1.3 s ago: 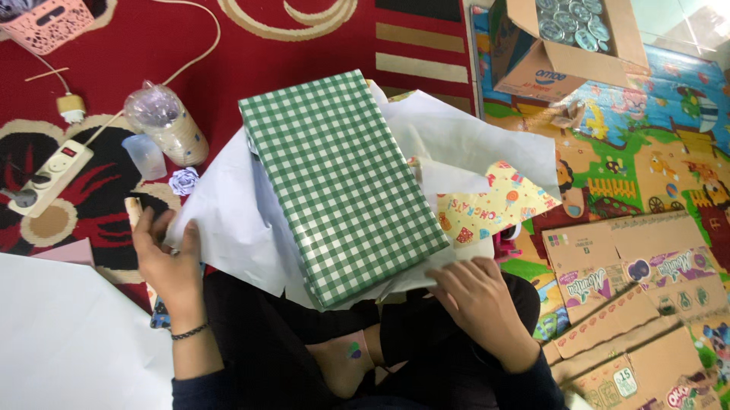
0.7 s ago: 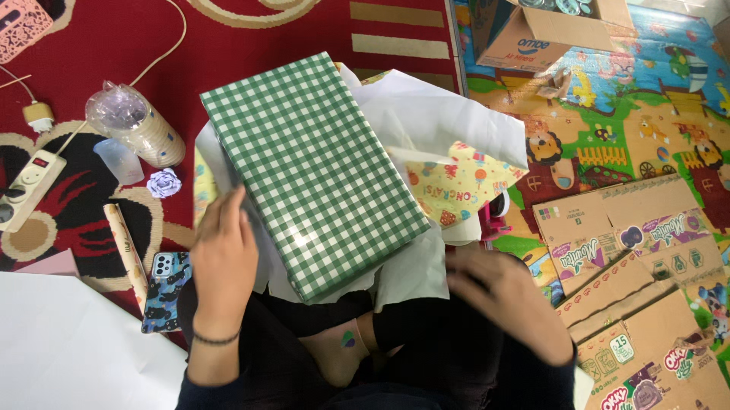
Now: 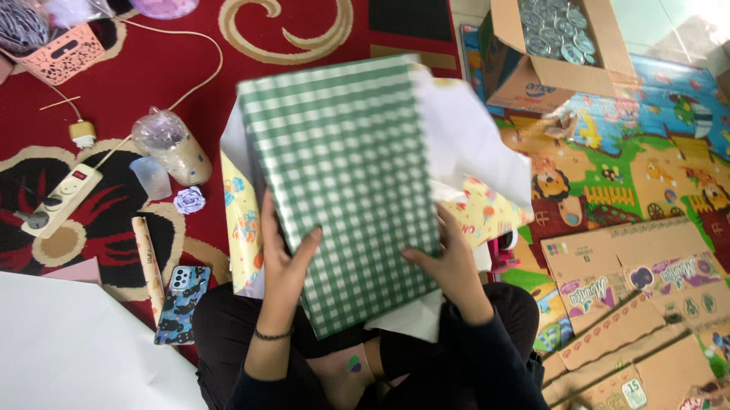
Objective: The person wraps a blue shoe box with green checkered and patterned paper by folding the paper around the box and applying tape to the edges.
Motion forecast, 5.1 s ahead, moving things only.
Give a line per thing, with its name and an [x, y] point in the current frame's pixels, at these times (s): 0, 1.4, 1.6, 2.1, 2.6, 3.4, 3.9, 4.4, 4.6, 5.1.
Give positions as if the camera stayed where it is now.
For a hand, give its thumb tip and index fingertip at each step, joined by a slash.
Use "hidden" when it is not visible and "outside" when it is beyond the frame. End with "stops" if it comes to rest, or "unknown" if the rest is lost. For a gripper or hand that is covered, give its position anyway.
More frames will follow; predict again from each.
blue shoe box wrapped in green checkered paper: [346, 191] [335, 201] [337, 188] [337, 190] [342, 179] [335, 186] [320, 205] [327, 193] [329, 186] [325, 170]
yellow patterned wrapping paper with white back: [445, 171] [405, 113] [388, 90] [368, 93] [381, 70] [370, 80] [252, 110] [219, 115] [212, 89] [329, 26]
left hand: [319, 232]/[268, 192] [269, 271]/[218, 215] [322, 252]/[282, 201] [402, 230]/[359, 160] [387, 199]/[371, 98] [394, 213]/[393, 117] [371, 204]/[377, 162] [384, 240]/[383, 151] [375, 229]/[381, 149] [204, 129]/[168, 51]
right hand: [398, 250]/[434, 200] [480, 152]/[535, 138] [460, 116]/[446, 96] [448, 141]/[415, 121] [436, 130]/[431, 96] [452, 88]/[440, 113] [296, 80]/[276, 80] [283, 88]/[251, 86] [288, 30]/[259, 34] [389, 28]/outside

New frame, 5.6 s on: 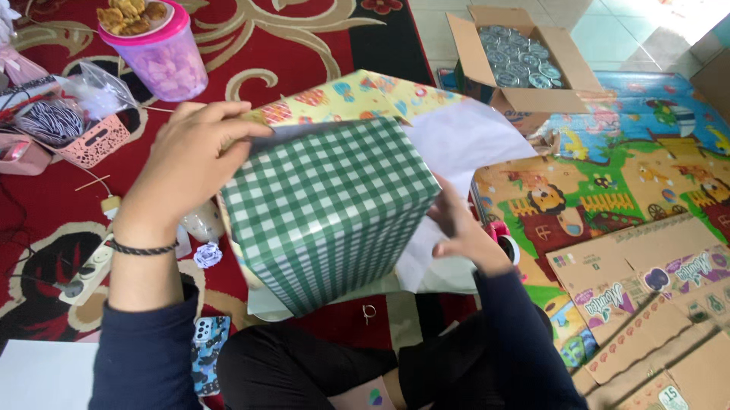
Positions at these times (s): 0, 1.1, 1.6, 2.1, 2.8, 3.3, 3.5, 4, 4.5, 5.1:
blue shoe box wrapped in green checkered paper: [328, 214] [455, 207] [375, 221] [354, 225] [354, 225] [354, 225] [354, 225] [354, 225] [357, 228] [360, 226]
yellow patterned wrapping paper with white back: [371, 112] hidden hidden hidden outside stops
right hand: [436, 253]/[420, 172] [526, 203]/[495, 195] [423, 226]/[420, 253] [413, 294]/[393, 286] [362, 228]/[366, 197] [363, 201]/[378, 173] [327, 199]/[335, 172] [384, 210]/[406, 181] [385, 209]/[410, 178] [392, 216]/[411, 182]

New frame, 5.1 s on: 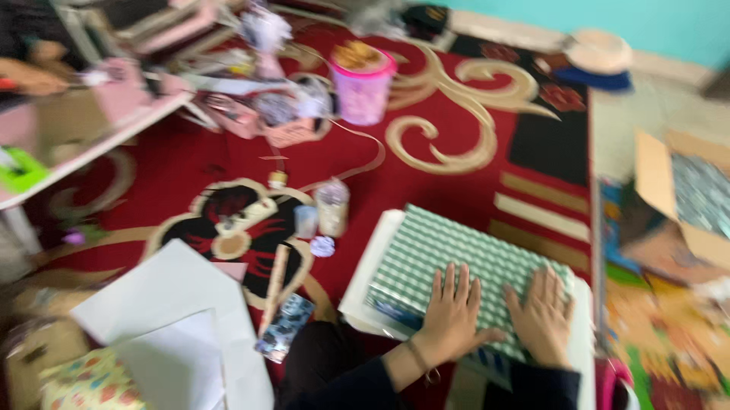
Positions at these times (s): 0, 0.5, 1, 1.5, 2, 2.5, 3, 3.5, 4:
blue shoe box wrapped in green checkered paper: [468, 287] [467, 289] [459, 289] [451, 293] [464, 290] stops
left hand: [501, 334]/[471, 273] [415, 309]/[404, 270] [439, 294]/[430, 265] [354, 292]/[368, 273] [371, 283]/[373, 262] [395, 294]/[361, 244] [406, 282]/[396, 221] [587, 368]/[581, 283] [589, 361]/[577, 282]
right hand: [505, 293]/[538, 271] [497, 295]/[513, 265] [496, 327]/[519, 301] [526, 374]/[545, 358] [538, 366]/[565, 349] [589, 367]/[619, 350] [577, 329]/[611, 299] [600, 299]/[596, 296] [605, 297]/[603, 295]

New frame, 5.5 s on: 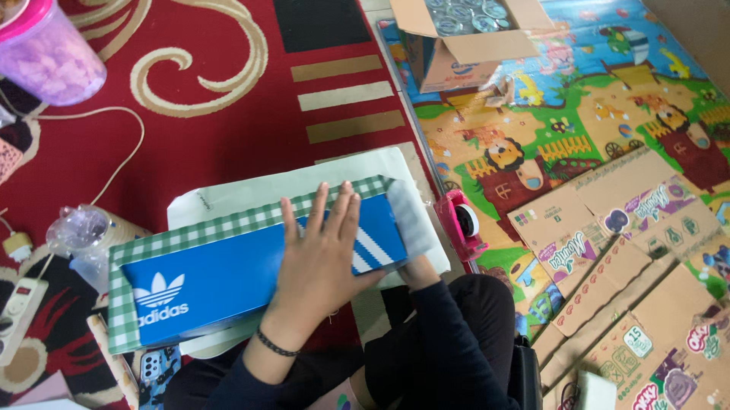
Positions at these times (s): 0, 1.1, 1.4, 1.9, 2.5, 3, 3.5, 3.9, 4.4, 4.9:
blue shoe box wrapped in green checkered paper: [268, 264] [276, 255] [279, 254] [275, 249] [287, 255] [307, 239] [299, 242] stops
left hand: [387, 277]/[356, 197] [381, 250]/[362, 198] [360, 290]/[370, 234] [363, 281]/[369, 235] [191, 362]/[157, 357] [278, 367]/[228, 341] [281, 361]/[250, 320] [287, 356]/[250, 317] [289, 345]/[254, 315] [291, 342]/[255, 313]
right hand: [388, 231]/[378, 215] [373, 201]/[381, 192] [413, 268]/[438, 241] [394, 290]/[419, 239] [371, 315]/[366, 311] [298, 341]/[302, 331] [274, 334]/[270, 328] [273, 329]/[278, 329] [275, 326]/[277, 328] [277, 318]/[274, 318]

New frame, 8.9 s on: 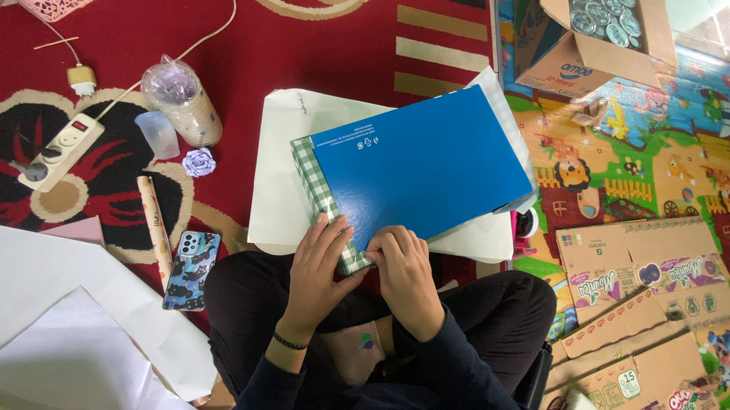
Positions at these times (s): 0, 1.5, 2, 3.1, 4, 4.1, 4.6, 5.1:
left hand: [369, 265]/[354, 227] [359, 288]/[347, 226] [353, 239]/[340, 235] [300, 173]/[292, 154] [300, 172]/[291, 161] [300, 172]/[291, 162] [299, 168]/[290, 160] [283, 167]/[279, 166]
right hand: [365, 251]/[372, 255] [395, 299]/[388, 297] [432, 298]/[414, 287] [300, 152]/[293, 150] [304, 153]/[299, 154] stops

